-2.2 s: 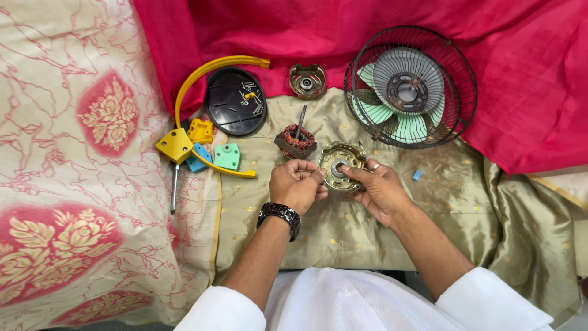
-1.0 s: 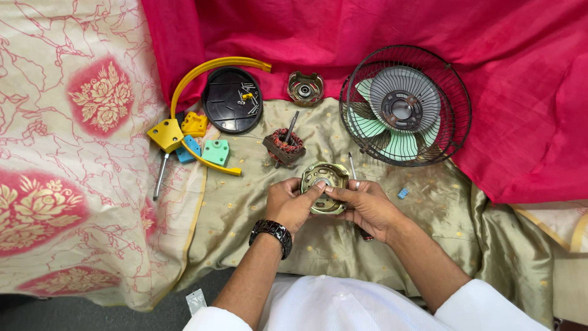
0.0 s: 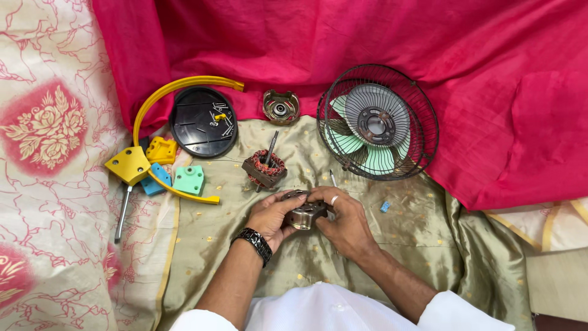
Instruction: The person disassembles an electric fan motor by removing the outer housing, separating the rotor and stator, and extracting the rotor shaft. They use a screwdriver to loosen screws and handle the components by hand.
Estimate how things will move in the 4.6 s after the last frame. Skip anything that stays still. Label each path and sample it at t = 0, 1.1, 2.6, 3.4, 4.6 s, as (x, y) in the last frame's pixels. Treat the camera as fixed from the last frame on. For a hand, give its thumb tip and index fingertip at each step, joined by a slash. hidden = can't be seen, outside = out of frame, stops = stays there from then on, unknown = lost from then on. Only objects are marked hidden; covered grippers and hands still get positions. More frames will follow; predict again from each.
red and black handled screwdriver: (334, 181) (346, 211) (322, 200) (315, 201) (313, 191)
left hand: (302, 196)/(297, 190) (308, 211)/(285, 186) (295, 207)/(292, 194) (299, 203)/(294, 197) (327, 180)/(320, 175)
right hand: (321, 218)/(310, 196) (341, 223)/(357, 219) (309, 173)/(330, 156) (301, 174)/(323, 155) (312, 163)/(316, 149)

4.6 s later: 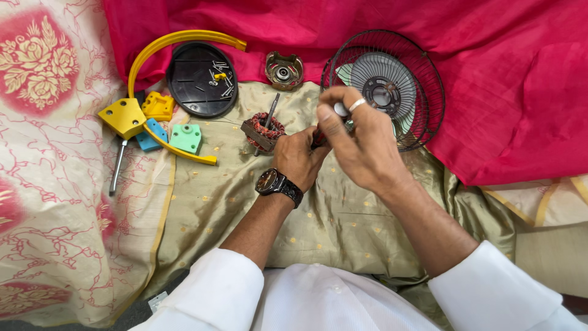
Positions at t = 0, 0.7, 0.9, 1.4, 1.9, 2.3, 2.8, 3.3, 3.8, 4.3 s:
pale perforated metal motor housing cover: hidden hidden hidden (305, 181) (298, 173) (296, 173) (297, 174) (296, 174) (302, 176) (298, 173)
red and black handled screwdriver: (323, 131) (325, 130) (319, 145) (318, 120) (336, 135) (348, 135) (329, 146) (325, 147) (315, 143) (334, 145)
left hand: (332, 141)/(325, 136) (334, 138)/(323, 140) (337, 141)/(322, 142) (328, 133)/(320, 132) (289, 181)/(284, 157) (293, 185)/(275, 161) (295, 186)/(276, 163) (295, 186)/(275, 163) (308, 164)/(301, 168) (309, 192)/(300, 167)
right hand: (321, 109)/(326, 98) (322, 14)/outside (275, 71)/(306, 5) (306, 127)/(306, 97) (333, 136)/(342, 116) (346, 135)/(357, 117) (326, 148)/(336, 129) (321, 148)/(329, 130) (307, 150)/(316, 130) (328, 146)/(338, 127)

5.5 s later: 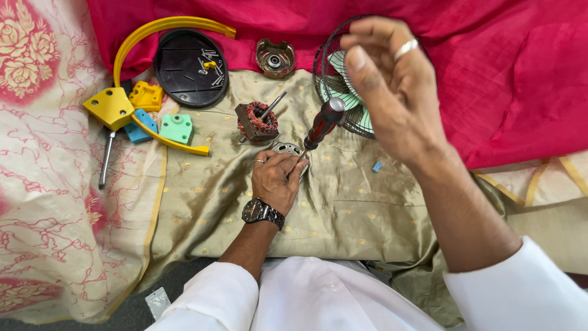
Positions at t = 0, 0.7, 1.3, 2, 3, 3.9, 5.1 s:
red and black handled screwdriver: (317, 132) (321, 138) (331, 137) (341, 124) (326, 134) (327, 135) (318, 138)
left hand: (304, 163)/(300, 160) (301, 164)/(297, 159) (309, 162)/(304, 157) (299, 180)/(285, 150) (300, 179)/(289, 157) (317, 154)/(312, 149) (306, 157)/(304, 151)
right hand: (349, 60)/(352, 37) (299, 39)/outside (311, 142)/(313, 105) (333, 128)/(343, 114) (319, 140)/(328, 129) unknown

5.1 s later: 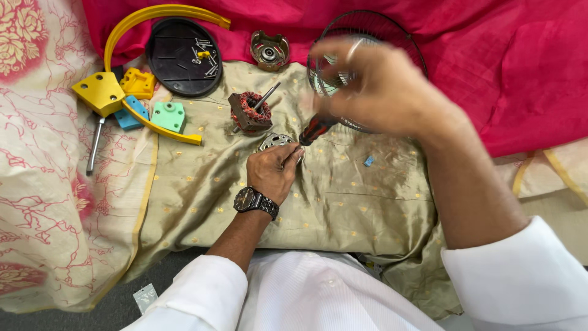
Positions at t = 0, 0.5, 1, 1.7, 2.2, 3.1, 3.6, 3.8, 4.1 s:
pale perforated metal motor housing cover: (277, 145) (284, 163) (284, 163) (284, 163) (286, 155) (279, 151) (281, 150) (283, 149) (281, 158)
red and black handled screwdriver: (312, 131) (313, 112) (311, 115) (312, 117) (311, 127) (306, 130) (313, 127) (315, 125) (301, 105)
left hand: (300, 151)/(298, 144) (295, 143)/(294, 134) (295, 148)/(293, 140) (293, 149)/(294, 140) (294, 157)/(294, 149) (289, 154)/(292, 147) (290, 156)/(293, 148) (291, 154)/(295, 147) (280, 135)/(279, 123)
right hand: (319, 89)/(320, 61) (305, 107)/(315, 91) (303, 102)/(315, 91) (303, 104)/(316, 96) (301, 118)/(315, 106) (300, 60)/(311, 21) (373, 5)/(313, 32) (355, 60)/(319, 73) (302, 111)/(303, 89)

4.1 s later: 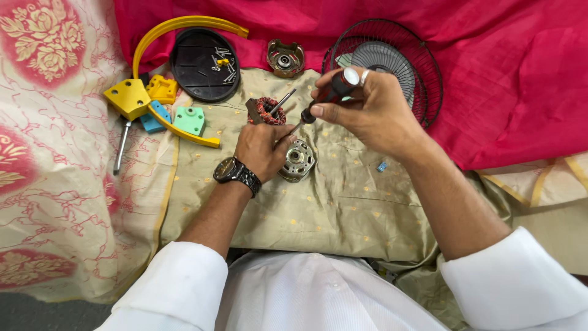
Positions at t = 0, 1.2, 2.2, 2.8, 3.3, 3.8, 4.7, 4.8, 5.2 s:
red and black handled screwdriver: (316, 108) (304, 109) (307, 111) (306, 114) (307, 125) (303, 133) (306, 132) (303, 134) (310, 112)
left hand: (296, 138)/(296, 126) (291, 148)/(291, 141) (291, 149)/(291, 141) (295, 153)/(292, 146) (294, 153)/(294, 146) (293, 153)/(295, 146) (290, 155)/(290, 150) (292, 155)/(293, 148) (298, 156)/(296, 153)
right hand: (316, 113)/(318, 92) (295, 103)/(314, 86) (297, 107)/(316, 87) (298, 114)/(317, 95) (298, 105)/(322, 65) (289, 49)/(317, 3) (247, 60)/outside (244, 36)/outside (311, 117)/(310, 85)

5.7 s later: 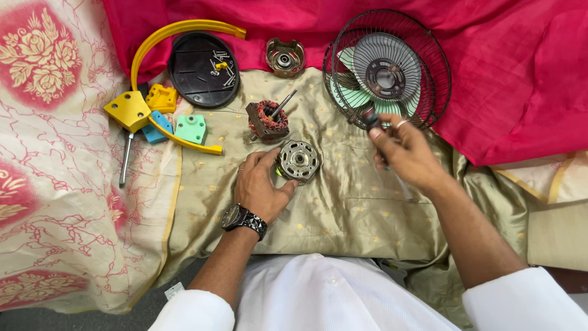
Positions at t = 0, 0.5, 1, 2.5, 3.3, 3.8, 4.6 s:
pale perforated metal motor housing cover: (299, 160) (303, 161) (327, 133) (307, 111) (285, 47) (283, 52) (286, 37)
red and black handled screwdriver: (381, 147) (362, 154) (369, 134) stops
left hand: (294, 183)/(278, 147) (310, 186)/(283, 143) (339, 159)/(308, 111) (301, 106)/(304, 106) (271, 39)/(270, 49) (266, 51)/(261, 53) (286, 108)/(288, 96)
right hand: (371, 132)/(370, 120) (357, 163)/(356, 140) (336, 139)/(335, 126) (322, 121)/(325, 96) (314, 161)/(312, 161) (311, 163)/(313, 166) (307, 166)/(308, 160)

